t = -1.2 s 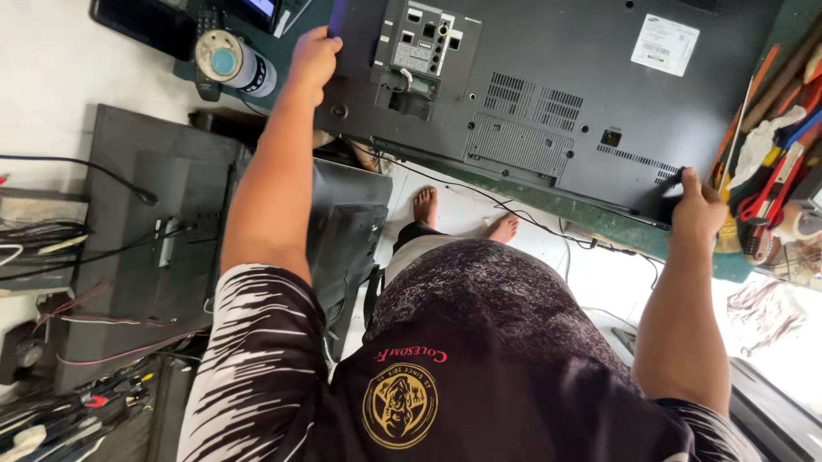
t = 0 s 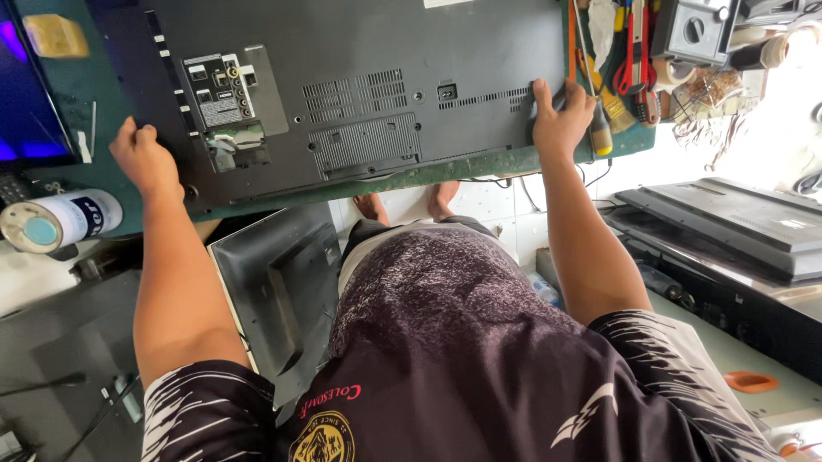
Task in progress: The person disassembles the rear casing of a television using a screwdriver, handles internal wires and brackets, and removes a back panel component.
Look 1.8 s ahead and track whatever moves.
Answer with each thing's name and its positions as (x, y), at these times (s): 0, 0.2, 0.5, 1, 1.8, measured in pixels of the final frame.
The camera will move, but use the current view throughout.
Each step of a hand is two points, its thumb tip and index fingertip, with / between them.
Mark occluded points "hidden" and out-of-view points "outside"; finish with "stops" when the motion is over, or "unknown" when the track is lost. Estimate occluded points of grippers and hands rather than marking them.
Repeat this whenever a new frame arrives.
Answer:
black flat-screen television: (340, 77) (344, 80) (346, 84) (357, 88) (361, 122)
left hand: (142, 122)/(126, 106) (142, 122)/(130, 108) (147, 121)/(131, 105) (145, 118)/(133, 109) (162, 143)/(133, 137)
right hand: (540, 82)/(568, 82) (541, 85)/(569, 84) (540, 83)/(568, 84) (539, 80)/(561, 87) (542, 124)/(577, 115)

